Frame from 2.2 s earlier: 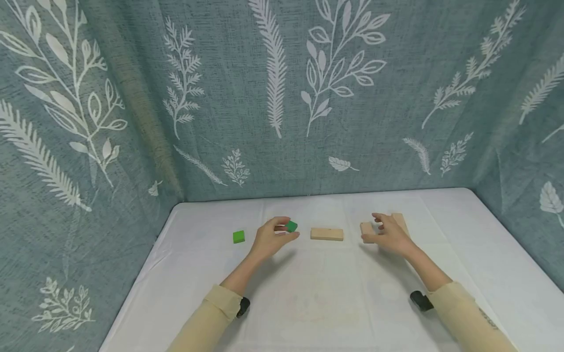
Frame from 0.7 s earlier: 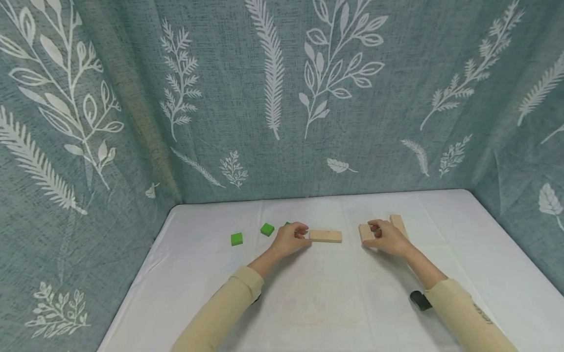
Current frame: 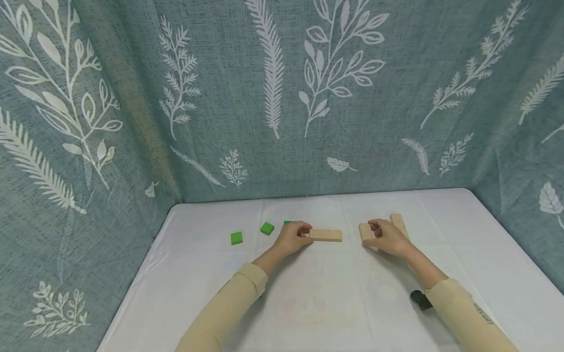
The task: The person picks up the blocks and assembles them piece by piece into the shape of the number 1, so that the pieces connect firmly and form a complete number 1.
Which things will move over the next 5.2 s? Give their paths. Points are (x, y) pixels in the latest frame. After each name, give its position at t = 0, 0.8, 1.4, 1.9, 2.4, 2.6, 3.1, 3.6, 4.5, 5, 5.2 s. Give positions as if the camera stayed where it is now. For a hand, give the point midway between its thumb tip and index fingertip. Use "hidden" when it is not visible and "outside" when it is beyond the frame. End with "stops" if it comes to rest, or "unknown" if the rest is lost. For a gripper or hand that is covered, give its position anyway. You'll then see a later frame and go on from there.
long wooden block: (325, 235) (324, 237) (321, 244) (320, 251) (320, 262) (321, 266) (323, 280) (322, 294) (326, 316) (326, 323) (326, 326)
left hand: (301, 232) (299, 237) (295, 243) (294, 250) (294, 261) (294, 265) (295, 278) (294, 292) (297, 312) (297, 318) (297, 321)

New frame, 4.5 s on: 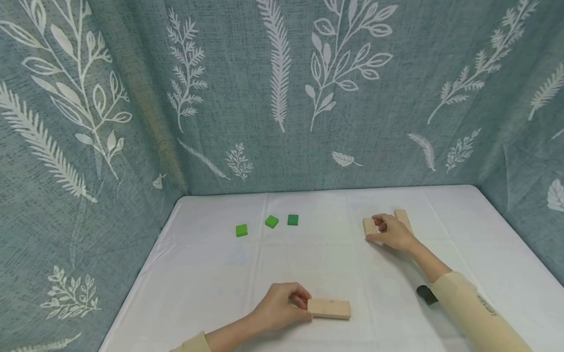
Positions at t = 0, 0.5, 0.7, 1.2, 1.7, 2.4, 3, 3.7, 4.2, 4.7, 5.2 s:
short wooden block: (371, 228) (371, 228) (371, 228) (371, 228) (371, 228) (370, 228) (371, 229) (369, 231) (363, 235) (353, 244) (340, 257)
right hand: (356, 225) (356, 225) (356, 225) (356, 226) (358, 226) (358, 226) (358, 226) (359, 230) (352, 234) (343, 243) (331, 255)

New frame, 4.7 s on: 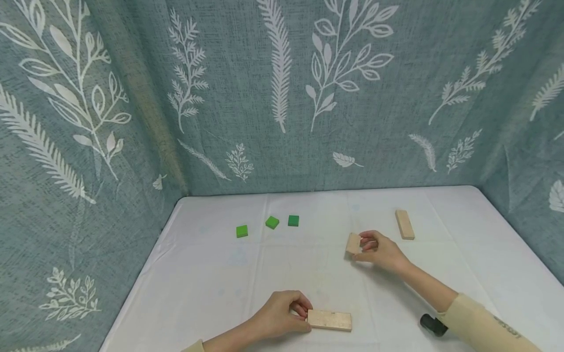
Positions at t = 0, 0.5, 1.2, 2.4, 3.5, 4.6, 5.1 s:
short wooden block: (353, 245) (341, 258) (332, 273) (326, 294) stops
right hand: (344, 244) (331, 256) (323, 270) (317, 290) (318, 291) (322, 278) (328, 267)

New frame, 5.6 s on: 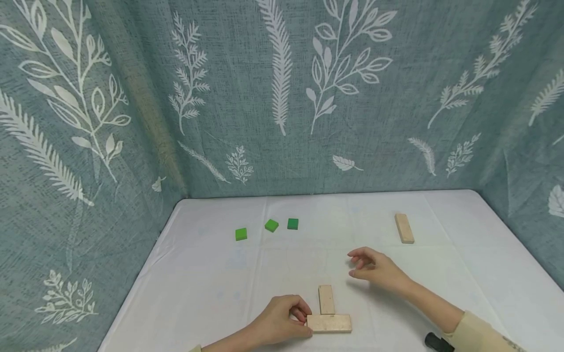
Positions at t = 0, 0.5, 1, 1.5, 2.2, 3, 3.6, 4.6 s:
right hand: (336, 260) (344, 249) (353, 237) (363, 229) (378, 219) (390, 217) (389, 221) (387, 224)

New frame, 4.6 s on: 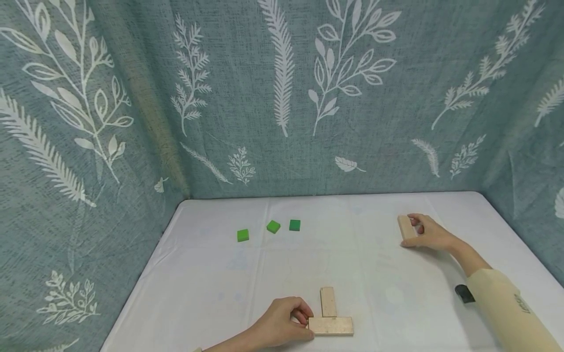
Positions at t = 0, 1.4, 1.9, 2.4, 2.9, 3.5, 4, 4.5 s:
long wooden block: (407, 230) (400, 231) (390, 232) (381, 233) (370, 234) (353, 239) (341, 247) (332, 256)
right hand: (390, 226) (384, 227) (376, 228) (368, 228) (357, 229) (341, 235) (330, 243) (320, 251)

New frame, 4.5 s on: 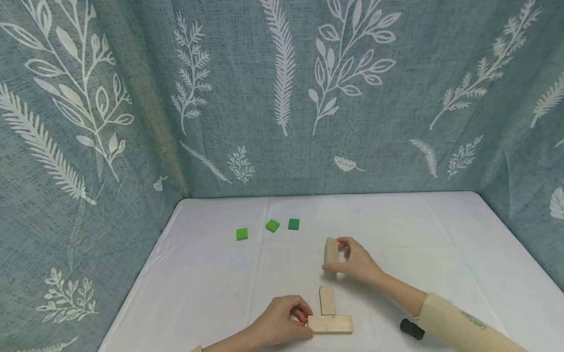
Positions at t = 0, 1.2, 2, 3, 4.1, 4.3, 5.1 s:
long wooden block: (331, 255) (325, 267) stops
right hand: (319, 250) (310, 262) (309, 262) (314, 261) (316, 254) (316, 251) (309, 235)

